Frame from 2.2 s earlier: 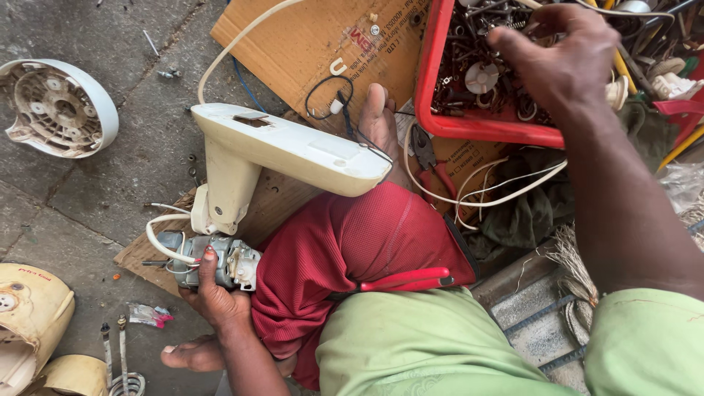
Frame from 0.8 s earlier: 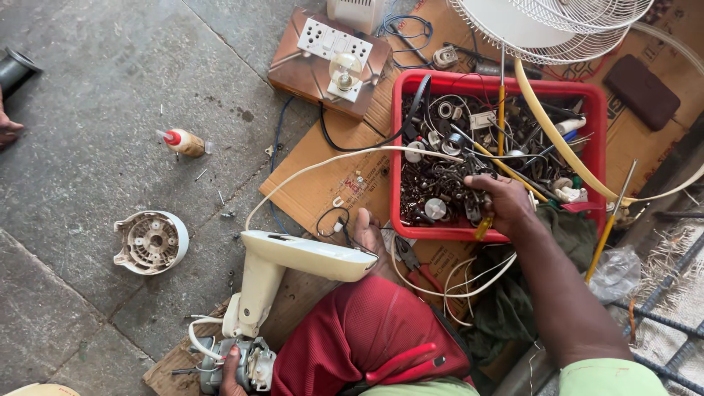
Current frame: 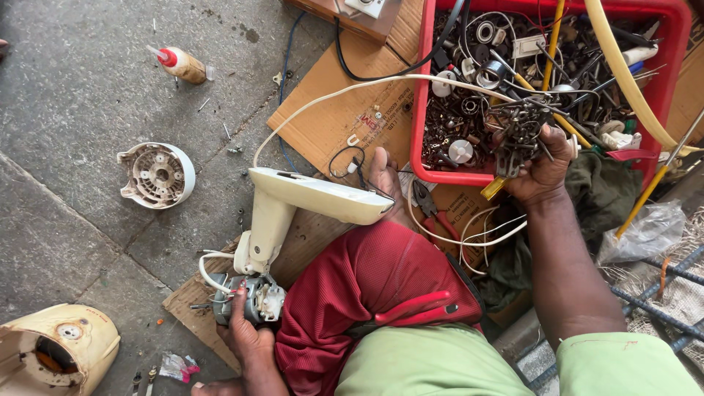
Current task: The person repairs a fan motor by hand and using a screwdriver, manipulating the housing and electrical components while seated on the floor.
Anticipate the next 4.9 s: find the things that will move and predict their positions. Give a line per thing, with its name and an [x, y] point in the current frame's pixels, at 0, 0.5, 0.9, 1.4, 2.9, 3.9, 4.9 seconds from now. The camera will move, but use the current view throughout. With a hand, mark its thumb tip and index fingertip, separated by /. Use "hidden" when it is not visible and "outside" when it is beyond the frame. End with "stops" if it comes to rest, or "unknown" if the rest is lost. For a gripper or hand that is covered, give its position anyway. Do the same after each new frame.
fan motor with attached cream stand: [249, 300] [246, 295] [247, 292] [251, 294] [257, 285] stops
yellow-handled screwdriver: [495, 186] [498, 182] [503, 182] [492, 183] [516, 164] hidden hidden
clump of screws and metal bits: [521, 130] [525, 126] [536, 123] [533, 123] [559, 98] stops
left hand: [242, 291]/[225, 288] [240, 288]/[221, 289] [240, 285]/[221, 287] [244, 287]/[225, 291] [251, 279]/[232, 280] [249, 281]/[236, 277] [252, 279]/[238, 274]
right hand: [545, 124]/[518, 125] [545, 119]/[521, 114] [562, 125]/[514, 123] [554, 127]/[512, 130] [484, 118]/[464, 106] [496, 126]/[480, 99] [499, 139]/[478, 119]

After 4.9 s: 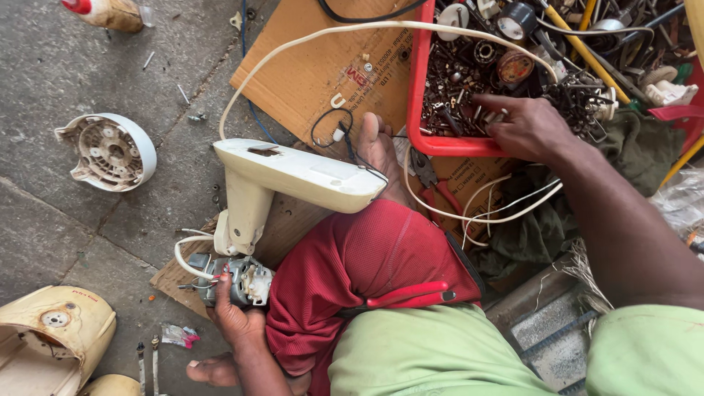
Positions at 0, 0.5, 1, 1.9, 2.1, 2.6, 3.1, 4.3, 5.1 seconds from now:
fan motor with attached cream stand: [234, 280] [231, 283] [233, 278] [232, 276] [235, 274] [236, 273] [238, 272] [244, 275] [250, 286]
right hand: [503, 126]/[480, 99] [534, 140]/[526, 111] [515, 124]/[505, 73] [526, 131]/[514, 101] [522, 122]/[513, 98] [509, 125]/[499, 102] [510, 100]/[518, 97] [503, 99]/[511, 89] [396, 99]/[394, 93]

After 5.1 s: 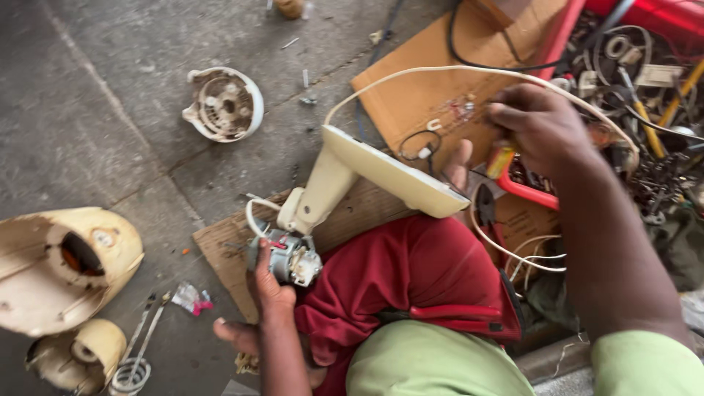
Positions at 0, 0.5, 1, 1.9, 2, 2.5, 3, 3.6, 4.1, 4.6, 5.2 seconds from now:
fan motor with attached cream stand: [286, 259] [269, 270] [249, 277] [247, 277] [246, 273] [246, 274] [249, 272] [246, 275] [249, 268] [250, 260] [247, 258]
yellow-handled screwdriver: [502, 157] [453, 137] [417, 178] [330, 279] [318, 293] [334, 286] [321, 289] [361, 191] [383, 171] [291, 275] [297, 277]
left hand: [262, 244]/[265, 238] [236, 266]/[243, 253] [210, 276]/[234, 256] [205, 274]/[234, 253] [207, 273]/[235, 252] [204, 276]/[232, 250] [209, 272]/[235, 250] [207, 276]/[234, 252] [215, 271]/[223, 250] [225, 259]/[226, 243] [213, 261]/[229, 238]
right hand: [493, 110]/[491, 106] [443, 105]/[444, 105] unknown

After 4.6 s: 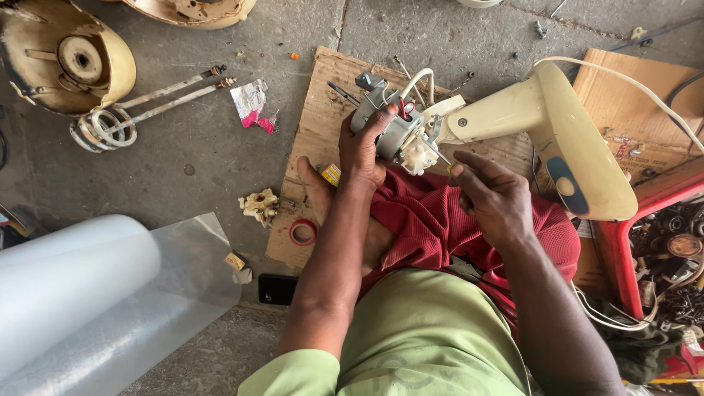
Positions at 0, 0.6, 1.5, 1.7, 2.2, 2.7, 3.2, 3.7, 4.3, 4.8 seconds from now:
fan motor with attached cream stand: [396, 131] [395, 126] [376, 142] [410, 116] [403, 139] [398, 134] [397, 136] [403, 135] [401, 143] [394, 158]
yellow-handled screwdriver: [452, 167] [439, 176] [415, 183] [471, 158] [457, 178] [453, 198] [436, 183] [441, 193] [428, 191] hidden
left hand: [389, 109]/[377, 100] [378, 101]/[382, 99] [354, 118]/[370, 108] [381, 98]/[395, 90] [381, 115]/[385, 112] [373, 109]/[383, 108] [376, 111]/[386, 109] [384, 112]/[385, 111] [380, 116]/[390, 109] [372, 130]/[384, 125]
right hand: [458, 169]/[455, 157] [443, 183]/[442, 173] [426, 176]/[426, 162] [482, 146]/[475, 130] [489, 152]/[458, 161] [472, 201]/[458, 188] [441, 188]/[441, 178] [443, 183]/[430, 197] [426, 188]/[427, 190] [406, 211]/[413, 210]

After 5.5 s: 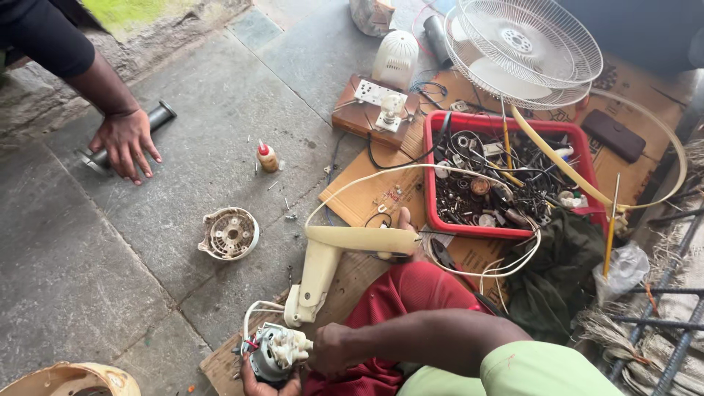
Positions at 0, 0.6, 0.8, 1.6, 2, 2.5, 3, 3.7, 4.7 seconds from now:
fan motor with attached cream stand: [276, 351] [274, 356] [270, 358] [270, 356] [277, 377] [270, 347] [268, 348] [267, 334] [267, 332]
yellow-handled screwdriver: hidden hidden hidden hidden hidden hidden hidden [302, 348] [303, 314]
left hand: [245, 357]/[258, 338] [242, 362]/[252, 347] [234, 361]/[244, 346] [239, 361]/[251, 343] [244, 366]/[251, 350] [233, 356]/[246, 340] [232, 354]/[243, 337] [231, 337]/[241, 325] [235, 331]/[240, 321]
right hand: [320, 369]/[331, 370] [305, 378]/[313, 375] [289, 386]/[305, 370] [294, 380]/[311, 362] [310, 384]/[317, 379] [300, 355]/[309, 348] [304, 367]/[313, 361] [303, 351]/[310, 341] [307, 317]/[306, 305]

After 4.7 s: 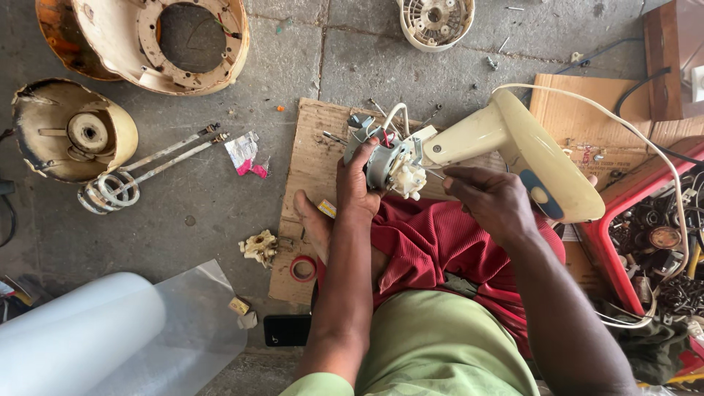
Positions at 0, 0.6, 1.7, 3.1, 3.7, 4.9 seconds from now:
fan motor with attached cream stand: [391, 165] [393, 167] [393, 164] [407, 178] [412, 176] [409, 160]
yellow-handled screwdriver: [443, 178] [437, 179] [441, 196] [463, 186] [468, 177] [468, 175]
left hand: [371, 139]/[370, 136] [376, 142]/[377, 137] [373, 142]/[380, 135] [369, 169]/[386, 164] [374, 176]/[385, 169] [415, 174]/[391, 148]
right hand: [449, 183]/[449, 173] [445, 175]/[437, 180] [446, 202]/[444, 191] [441, 206]/[430, 164] [443, 201]/[441, 163] [440, 184]/[433, 154]

